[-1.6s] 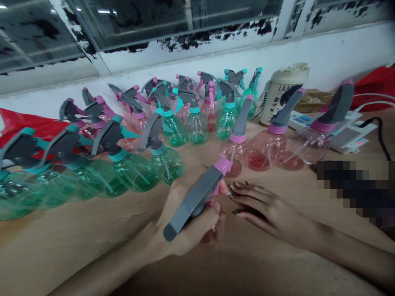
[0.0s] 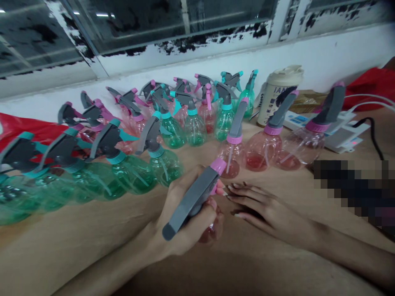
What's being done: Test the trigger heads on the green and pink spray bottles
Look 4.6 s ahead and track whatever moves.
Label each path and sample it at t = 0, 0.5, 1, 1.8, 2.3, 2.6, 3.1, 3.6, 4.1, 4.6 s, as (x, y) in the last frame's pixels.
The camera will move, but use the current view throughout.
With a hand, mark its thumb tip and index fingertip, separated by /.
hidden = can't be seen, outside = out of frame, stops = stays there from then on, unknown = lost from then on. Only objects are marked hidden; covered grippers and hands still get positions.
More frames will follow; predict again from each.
pink spray bottle with grey trigger head: (205, 210) (205, 209) (204, 209) (205, 209) (205, 212) (206, 214) (202, 178) (197, 154) (195, 154) (195, 149)
left hand: (209, 201)/(209, 200) (211, 194)/(218, 187) (211, 202)/(217, 193) (215, 196)/(220, 179) unknown
right hand: (242, 217)/(228, 200) (241, 216)/(228, 201) (241, 216)/(229, 201) (241, 217)/(228, 201) (230, 237)/(224, 196) (204, 262)/(206, 192) (197, 206)/(208, 173) (194, 174)/(207, 148) (196, 176)/(206, 142) (254, 178)/(254, 167)

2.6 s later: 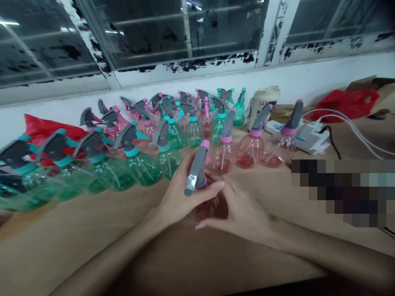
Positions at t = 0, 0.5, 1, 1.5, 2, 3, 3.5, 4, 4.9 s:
pink spray bottle with grey trigger head: (203, 189) (200, 168) (196, 151) (195, 150) (195, 147) stops
pink spray bottle with grey trigger head: (225, 146) (225, 146) (225, 146) (225, 146) (225, 146) (231, 163) (217, 195) (198, 188) (196, 179)
left hand: (220, 184)/(208, 149) (176, 200)/(174, 181) (181, 210)/(184, 198) (181, 209)/(184, 198) (180, 212)/(179, 192) (204, 190)/(204, 178) (225, 182)/(222, 162) (203, 183)/(214, 174) (203, 183)/(214, 179)
right hand: (201, 227)/(203, 178) (196, 190)/(205, 166) (193, 168)/(205, 147) (196, 168)/(204, 142) (241, 168)/(242, 162) (225, 178)/(235, 163) (204, 229)/(217, 186) (227, 205)/(222, 180) (222, 198)/(216, 182)

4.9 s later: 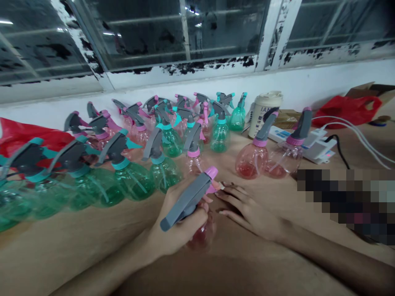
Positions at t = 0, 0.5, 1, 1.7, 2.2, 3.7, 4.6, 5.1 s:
pink spray bottle with grey trigger head: (197, 214) (198, 211) (198, 212) (199, 215) (194, 228) (191, 227) (196, 221) (195, 221)
left hand: (204, 206)/(218, 201) (204, 207)/(210, 210) unknown
right hand: (224, 214)/(216, 196) (225, 213)/(217, 193) (225, 215)/(217, 195) (225, 216)/(220, 191) stops

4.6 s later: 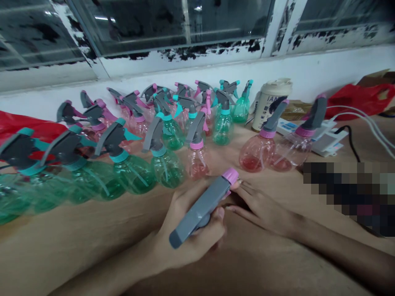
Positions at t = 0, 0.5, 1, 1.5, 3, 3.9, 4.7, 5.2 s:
pink spray bottle with grey trigger head: (209, 220) (209, 222) (208, 219) (204, 218) (213, 227) hidden (234, 143) (234, 143)
left hand: (217, 213)/(236, 199) (217, 213)/(232, 211) (219, 207)/(228, 211) (217, 207)/(231, 196) (236, 214)/(229, 179) (207, 225)/(210, 201) (204, 222)/(211, 202) (204, 219)/(211, 205)
right hand: (231, 209)/(224, 184) (232, 209)/(224, 185) (232, 209)/(224, 186) (231, 210)/(223, 183) (229, 265)/(216, 202) unknown

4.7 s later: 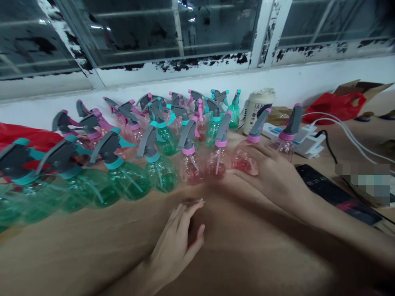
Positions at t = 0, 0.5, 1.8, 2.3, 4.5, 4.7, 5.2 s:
round pink spray bottle with grey trigger head: (249, 146) (249, 146) (213, 196) (197, 202) (195, 200) stops
left hand: (197, 226)/(203, 205) (198, 223)/(204, 209) (232, 193)/(221, 159) (211, 183)/(214, 169) (207, 187)/(212, 187) (207, 186)/(217, 184) (206, 186)/(207, 192)
right hand: (233, 167)/(237, 149) (255, 154)/(261, 137) (207, 228)/(218, 191) (197, 248)/(201, 192) (219, 220)/(209, 197) stops

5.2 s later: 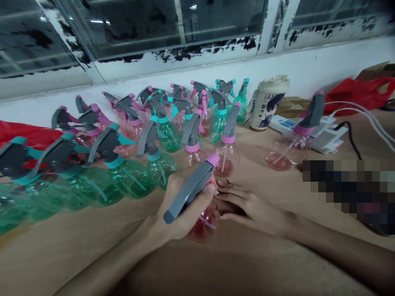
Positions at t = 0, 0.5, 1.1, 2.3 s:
left hand: (212, 187)/(214, 194) (216, 190)/(228, 179) (217, 192)/(224, 196) (216, 191)/(221, 185)

